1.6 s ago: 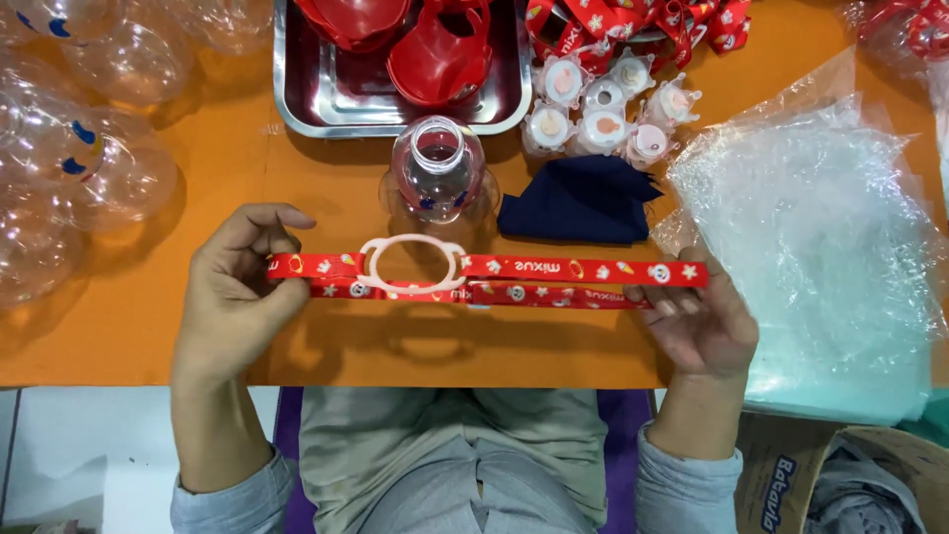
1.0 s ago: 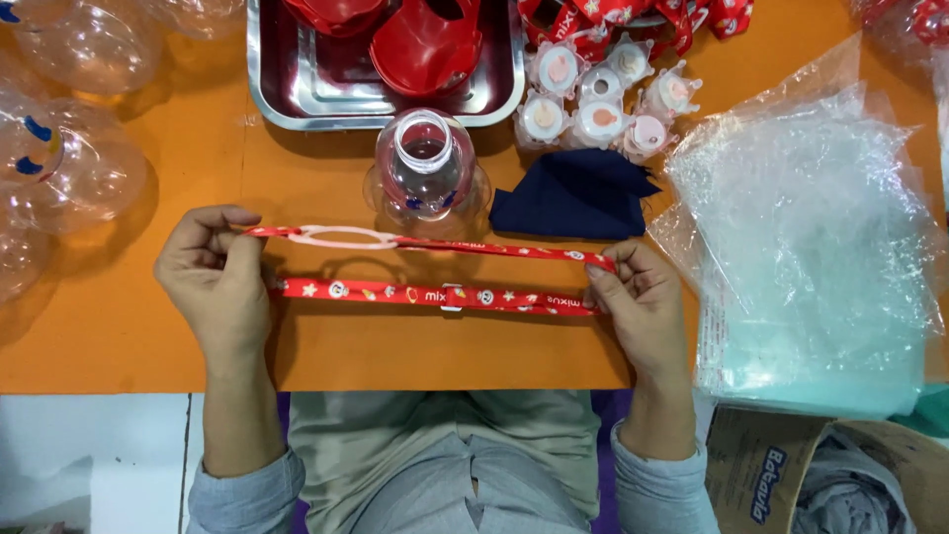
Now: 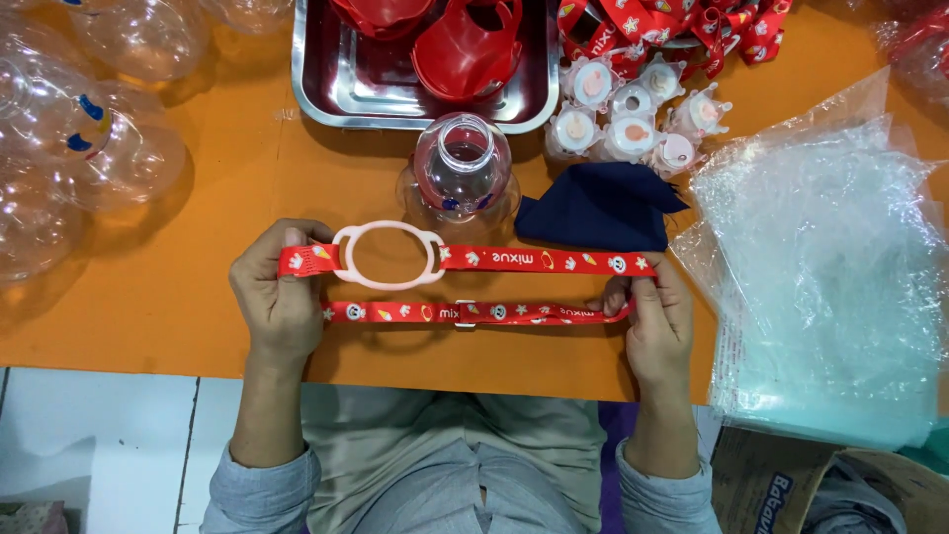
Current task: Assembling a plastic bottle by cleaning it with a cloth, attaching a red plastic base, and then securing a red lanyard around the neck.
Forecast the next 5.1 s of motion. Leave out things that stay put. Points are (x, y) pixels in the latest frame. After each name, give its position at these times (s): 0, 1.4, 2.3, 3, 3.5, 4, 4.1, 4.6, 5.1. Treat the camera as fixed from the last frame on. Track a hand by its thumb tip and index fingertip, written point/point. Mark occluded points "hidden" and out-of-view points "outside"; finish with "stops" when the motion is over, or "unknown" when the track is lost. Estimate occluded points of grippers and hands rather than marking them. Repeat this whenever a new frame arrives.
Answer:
red printed lanyard with pink ring: (474, 309) (479, 329) (482, 337) (493, 353) (493, 343) (498, 332) (498, 331) (497, 326) (495, 321)
clear plastic bottle with red base: (461, 174) (461, 174) (461, 174) (461, 174) (461, 174) (461, 174) (461, 174) (461, 174) (475, 193)
left hand: (293, 233)/(336, 248) (358, 229)/(433, 231) (456, 274)/(465, 231) (474, 198)/(452, 192) (457, 138)/(447, 144) (441, 127)/(432, 145) (434, 131)/(432, 145) (441, 136)/(439, 153) (433, 147)/(436, 162)
right hand: (643, 271)/(615, 263) (618, 328)/(627, 280) (520, 272)/(502, 272) (500, 198)/(511, 206) (499, 133)/(498, 163) (501, 138)/(503, 170) (499, 138)/(504, 170) (493, 145)/(507, 167) (507, 150)/(503, 168)

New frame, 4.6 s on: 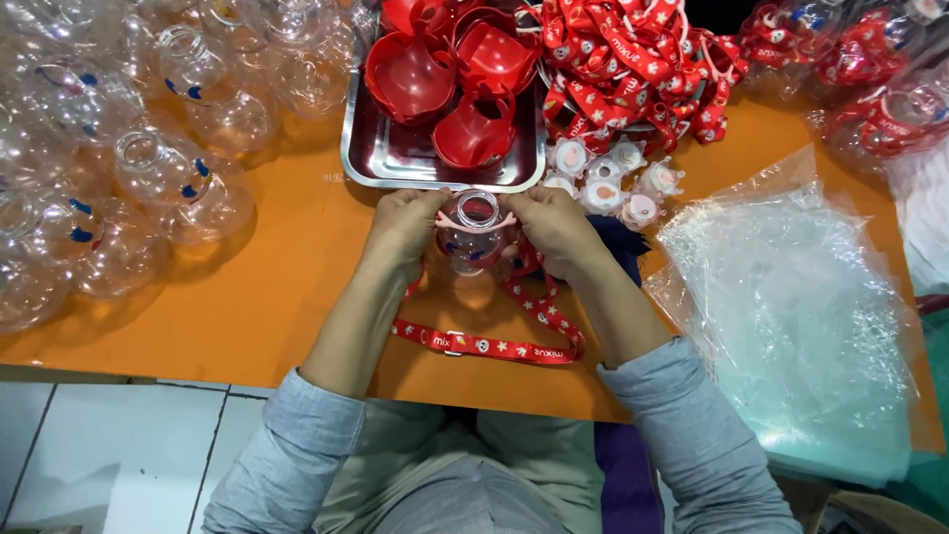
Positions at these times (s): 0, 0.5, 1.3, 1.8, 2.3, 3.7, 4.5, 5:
clear plastic bottle with red base: (474, 237) (477, 234) (477, 234) (481, 237) (478, 242) (477, 244) (475, 244) (479, 261)
left hand: (452, 194)/(451, 207) (446, 203)/(448, 215) (461, 257)/(455, 218) (450, 239)/(451, 233) (448, 235)/(454, 236) (449, 259)/(446, 253) (428, 248)/(446, 221) (421, 255)/(430, 258)
right hand: (493, 201)/(504, 218) (503, 204)/(500, 217) (488, 258)/(507, 219) (523, 226)/(518, 223) (496, 271)/(510, 233) (523, 268)/(541, 246) (520, 250)/(524, 240) (525, 258)/(509, 238)

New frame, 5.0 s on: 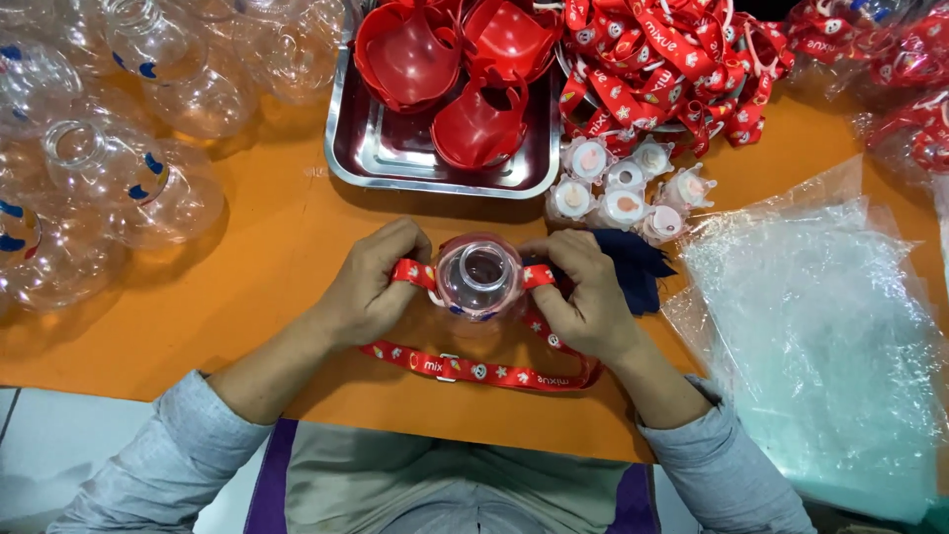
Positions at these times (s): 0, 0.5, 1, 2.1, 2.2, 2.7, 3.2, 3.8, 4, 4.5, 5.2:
clear plastic bottle with red base: (479, 280) (490, 289) (483, 275) (480, 273) (484, 271) (485, 275) (478, 295) (474, 294) (473, 282) (472, 275) (449, 264)
left hand: (413, 267)/(422, 271) (449, 292)/(438, 293) (444, 260)/(439, 280) (423, 232)/(421, 254) (432, 233)/(431, 248) (472, 314)/(474, 230) (481, 341)/(484, 254) (480, 341)/(475, 229) (483, 330)/(473, 220) (480, 321)/(470, 227) (458, 306)/(444, 220)
right hand: (533, 277)/(515, 252) (545, 298)/(530, 271) (528, 322)/(542, 328) (449, 327)/(477, 231) (458, 321)/(485, 228) (504, 319)/(512, 237) (522, 320)/(527, 292) (527, 284)/(530, 303) (535, 281)/(537, 304) (529, 314)/(537, 289) (571, 299)/(556, 289)

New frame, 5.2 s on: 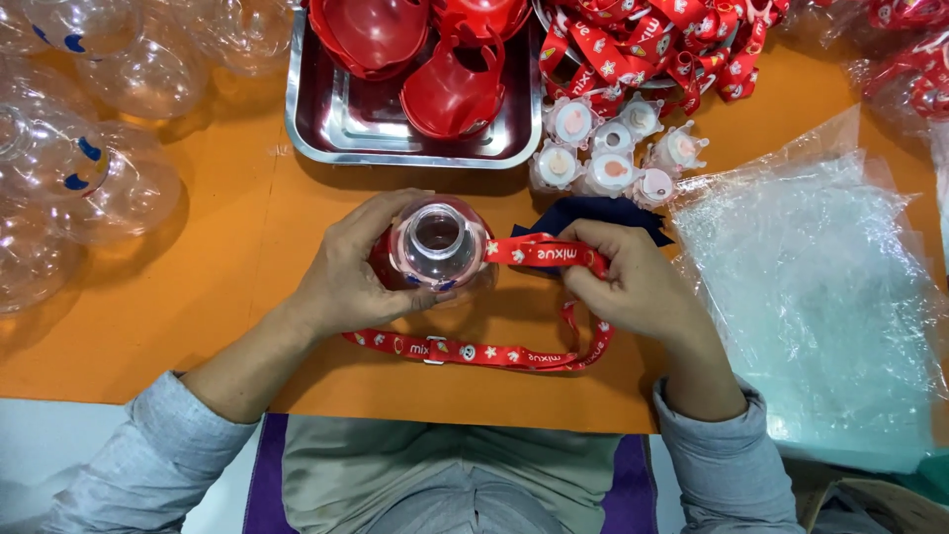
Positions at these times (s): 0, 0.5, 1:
left hand: (449, 293)/(428, 202) (447, 326)/(430, 193) (345, 257)/(375, 251)
right hand: (567, 277)/(551, 268) (541, 285)/(548, 290) (573, 260)/(575, 295)

